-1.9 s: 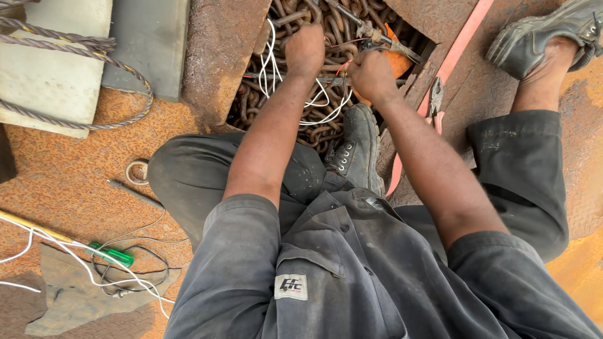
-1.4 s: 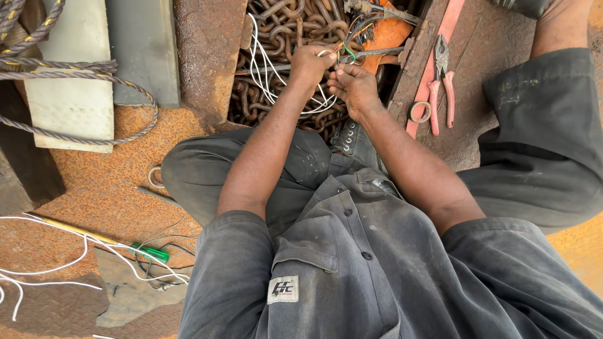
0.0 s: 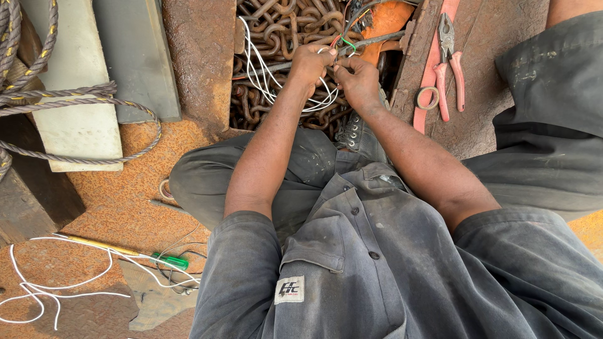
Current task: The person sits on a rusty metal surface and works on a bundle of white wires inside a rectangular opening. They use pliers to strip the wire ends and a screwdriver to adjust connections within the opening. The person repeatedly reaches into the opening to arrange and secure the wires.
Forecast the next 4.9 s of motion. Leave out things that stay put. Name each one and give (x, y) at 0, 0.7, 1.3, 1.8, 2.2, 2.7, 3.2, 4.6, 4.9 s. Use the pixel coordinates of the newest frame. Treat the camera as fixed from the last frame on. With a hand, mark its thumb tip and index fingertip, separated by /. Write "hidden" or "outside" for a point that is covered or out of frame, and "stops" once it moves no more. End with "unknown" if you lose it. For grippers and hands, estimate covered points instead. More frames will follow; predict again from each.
left hand: (334, 51)/(334, 52) (320, 61)/(315, 57) (328, 63)/(330, 63) (330, 55)/(335, 56) (332, 51)/(336, 54) (333, 50)/(339, 55) (335, 51)/(340, 55) (343, 55)/(339, 55) (335, 54)/(335, 58)
right hand: (336, 67)/(334, 68) (327, 65)/(324, 66) (328, 69)/(327, 72) (339, 61)/(335, 68) (341, 61)/(340, 56) (339, 54)/(332, 61) (342, 57)/(337, 66) (440, 91)/(453, 80) (444, 107)/(461, 76)

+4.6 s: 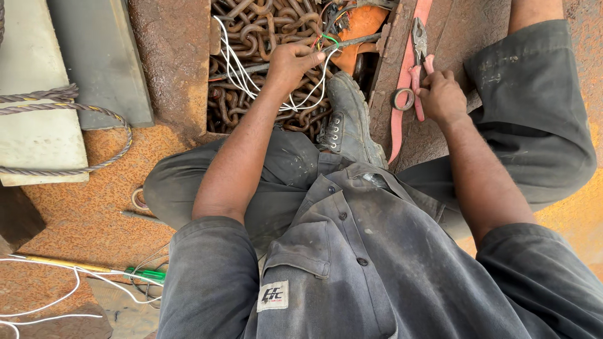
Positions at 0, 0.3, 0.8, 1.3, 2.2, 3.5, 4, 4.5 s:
pink-handled pliers: (421, 63) (421, 61) (385, 79) (359, 85) (357, 84) (358, 81) (340, 95) (427, 67)
left hand: (321, 56)/(317, 56) (313, 55)/(312, 60) (310, 42)/(315, 53) (313, 42)/(321, 44) (309, 35)/(319, 43) (314, 35)/(320, 44) (310, 35)/(317, 42) (286, 44)/(276, 27)
right hand: (414, 92)/(426, 81) (418, 107)/(432, 78) (400, 104)/(392, 81) (376, 110)/(376, 92) (373, 114)/(375, 93) (374, 110)/(377, 94) (358, 130)/(338, 121) (426, 90)/(446, 65)

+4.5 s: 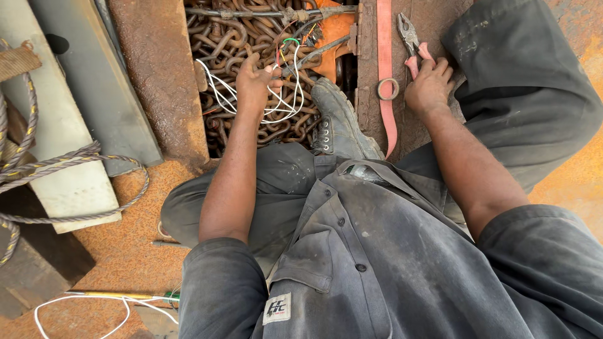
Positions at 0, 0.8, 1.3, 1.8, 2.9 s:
pink-handled pliers: (416, 54) (397, 32) (397, 32) hidden hidden
left hand: (269, 67)/(259, 55) (153, 260)/(145, 255) (206, 261)/(194, 265) (225, 272)/(225, 289) (239, 278)/(236, 296)
right hand: (415, 75)/(429, 47) (371, 64)/(384, 49) (378, 44)/(404, 25) (359, 105)/(350, 94) (513, 42)/(505, 27)

